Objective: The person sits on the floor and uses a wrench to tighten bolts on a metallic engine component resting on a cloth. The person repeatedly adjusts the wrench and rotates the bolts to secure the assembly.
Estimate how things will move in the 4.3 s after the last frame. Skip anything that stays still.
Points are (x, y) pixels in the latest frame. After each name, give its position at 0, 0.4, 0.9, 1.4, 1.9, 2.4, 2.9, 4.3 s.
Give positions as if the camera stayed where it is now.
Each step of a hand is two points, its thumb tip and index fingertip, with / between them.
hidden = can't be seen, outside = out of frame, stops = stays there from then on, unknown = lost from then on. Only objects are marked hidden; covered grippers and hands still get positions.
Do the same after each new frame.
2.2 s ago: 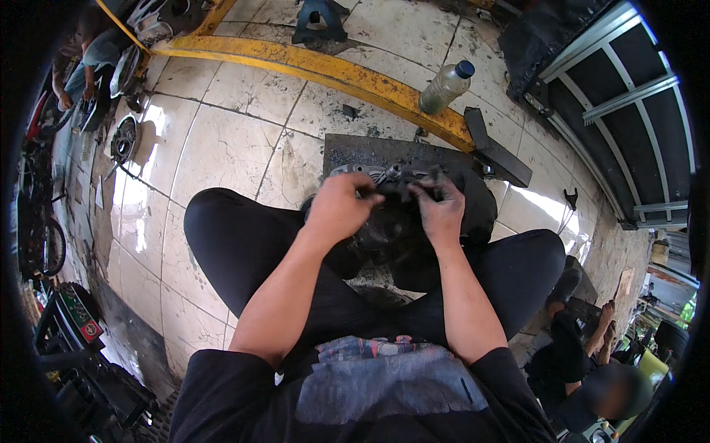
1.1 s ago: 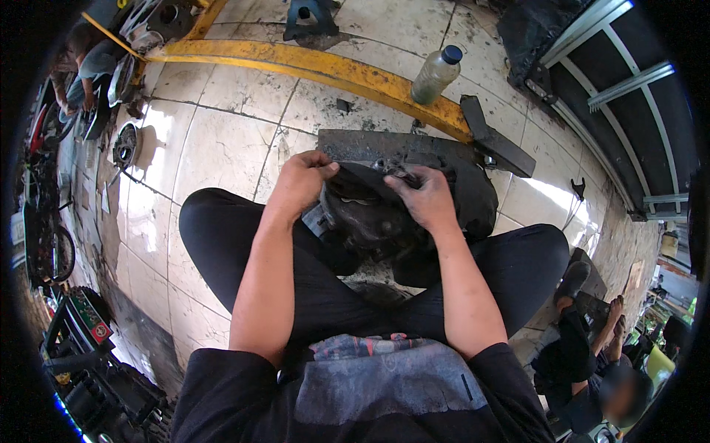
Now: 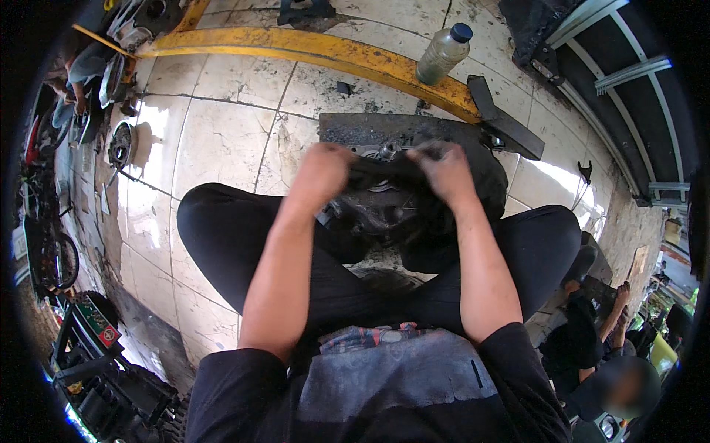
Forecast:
dark cloth rag: (422, 172) (424, 168) (438, 182) (432, 180) (452, 193) (476, 208) (488, 217) (462, 186)
small slim metal tool: (420, 151) (413, 154) (451, 136) (436, 150) (454, 157) (444, 166) (433, 166) (401, 151)
left hand: (349, 159)/(349, 166) (335, 152)/(342, 162) (380, 183)/(373, 189) (345, 151)/(345, 155) (352, 154)/(343, 156) (385, 158)/(359, 155) (380, 164)/(364, 147) (350, 155)/(348, 163)
right hand: (408, 154)/(415, 156) (403, 155)/(411, 156) (421, 144)/(424, 147) (413, 148)/(420, 148) (432, 165)/(437, 166) (425, 177)/(431, 174) (419, 181)/(424, 171) (389, 158)/(398, 152)

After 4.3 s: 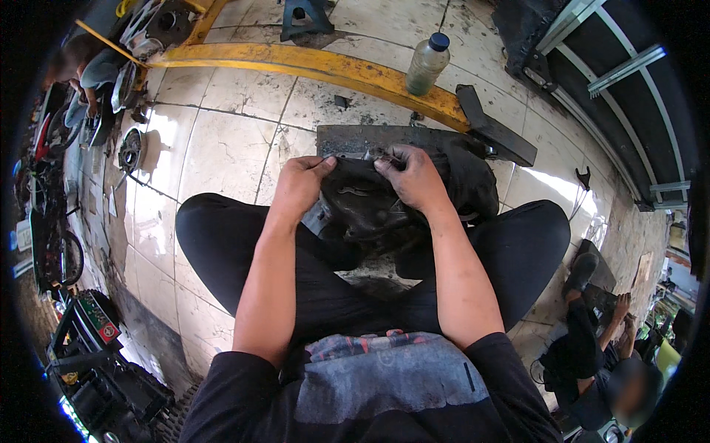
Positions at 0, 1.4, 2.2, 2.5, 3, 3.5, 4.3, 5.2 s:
dark cloth rag: (427, 177) (465, 183) stops
small slim metal tool: (390, 158) (448, 162) (411, 171) (390, 171) (431, 160) (393, 161) (408, 173) (390, 181)
left hand: (342, 161)/(341, 170) (376, 178)/(361, 156) (374, 171)/(360, 151) stops
right hand: (379, 165)/(389, 160) (437, 167)/(440, 156) (413, 181)/(413, 174) (400, 183)/(401, 175) (428, 177)/(428, 168) (403, 173)/(401, 159) (414, 179)/(413, 171) (393, 185)/(392, 183)

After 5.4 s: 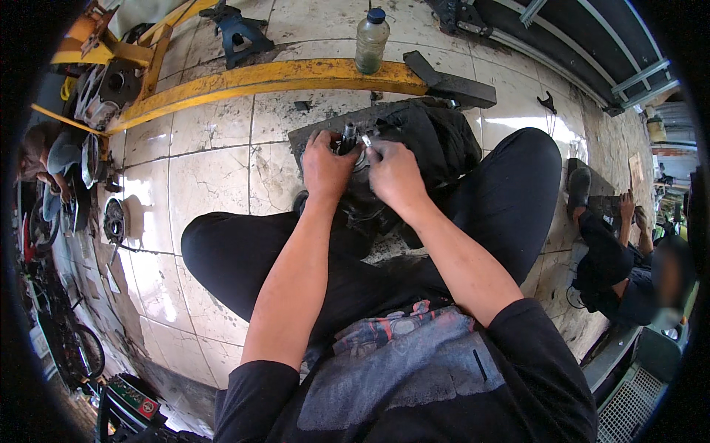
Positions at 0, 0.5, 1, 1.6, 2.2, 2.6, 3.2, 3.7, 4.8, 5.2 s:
small slim metal tool: (368, 144) (359, 153) hidden hidden (369, 138) (369, 150) (403, 118) (380, 135) (373, 144) (400, 127)
right hand: (371, 152)/(371, 155) (363, 168)/(363, 169) (364, 164)/(364, 170) (372, 164)/(372, 169) (377, 151)/(373, 151) (376, 152)/(368, 149) (399, 129)/(392, 121) (382, 141)/(376, 133) (379, 142)/(379, 138) (396, 131)/(392, 128)

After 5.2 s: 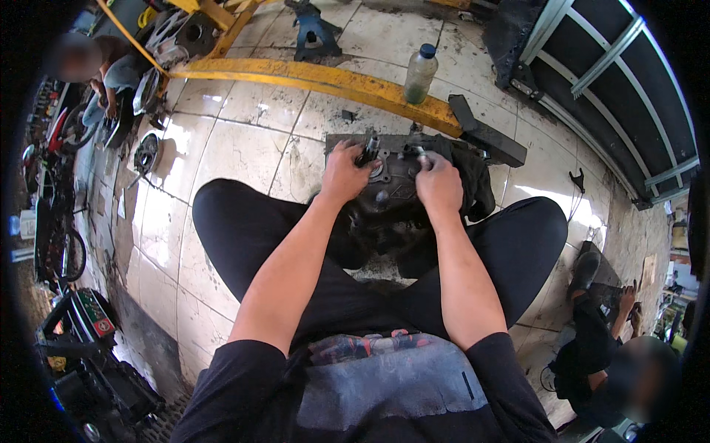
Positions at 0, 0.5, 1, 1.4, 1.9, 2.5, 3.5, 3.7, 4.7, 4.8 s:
small slim metal tool: (423, 157) (402, 166) (400, 164) (396, 158) (402, 159) (390, 158) (393, 166) (391, 164) stops
right hand: (417, 160)/(416, 157) (403, 165)/(402, 160) (407, 168)/(407, 162) (411, 175)/(400, 156) (415, 177)/(405, 155) (406, 173)/(399, 157) (399, 176)/(399, 176) (400, 175)/(401, 173) (394, 168)/(396, 171) (391, 167)/(395, 171)

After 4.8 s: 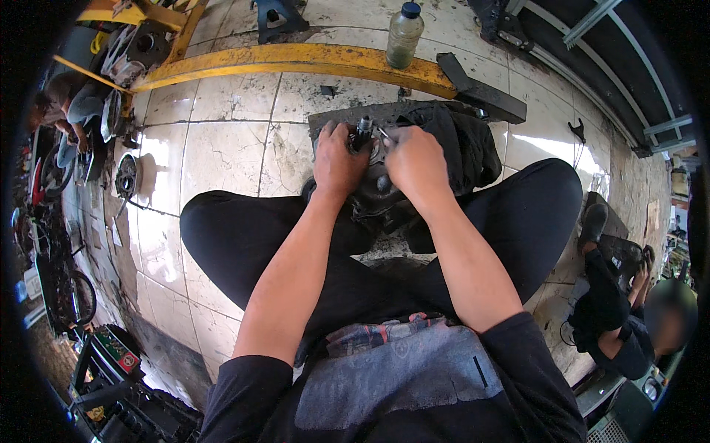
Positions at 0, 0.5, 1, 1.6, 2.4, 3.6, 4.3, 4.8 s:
dark cloth rag: (460, 138) (460, 138) (460, 138) (460, 138) (460, 147) (422, 142) (425, 145) (428, 152)
small slim metal tool: (385, 134) (443, 116) (449, 126) (438, 134) hidden (390, 116) (398, 120) (398, 135)
left hand: (370, 143)/(350, 133) (373, 144)/(351, 129) (368, 137)/(351, 129) (372, 157)/(354, 132) (450, 203)/(437, 177) (351, 139)/(347, 143) (343, 141)/(343, 146) (363, 143)/(359, 146)
right hand: (388, 144)/(392, 147) (441, 122)/(440, 117) (439, 134)/(453, 127) (429, 152)/(435, 152) (492, 154)/(485, 141) (379, 126)/(390, 121) (386, 129)/(395, 128) (386, 146)/(393, 134)

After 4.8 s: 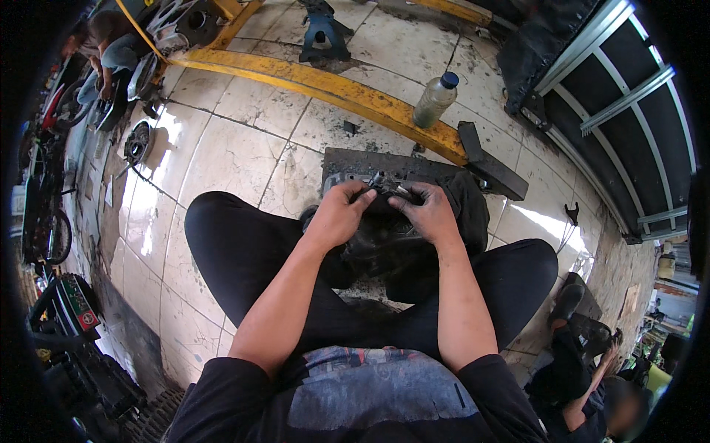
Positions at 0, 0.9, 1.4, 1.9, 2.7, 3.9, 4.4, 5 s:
dark cloth rag: (427, 213) (422, 207) (426, 206) (431, 202) (423, 190) (435, 203) (434, 192) (428, 188)
small slim metal tool: (405, 193) (404, 182) (397, 172) (406, 152) (414, 146) (396, 175) (409, 153) (426, 158)
left hand: (372, 193)/(367, 194) (354, 171)/(345, 183) (351, 177)/(348, 188) (378, 200)/(370, 214) (350, 170)/(347, 180) (361, 218)/(350, 223) (369, 181)/(358, 184) (353, 164)/(353, 166)
right hand: (392, 201)/(400, 190) (392, 183)/(394, 190) (391, 173)/(397, 180) (397, 160)/(397, 171) (401, 153)/(406, 159) (384, 181)/(394, 183) (396, 162)/(405, 169) (409, 173)/(411, 167)

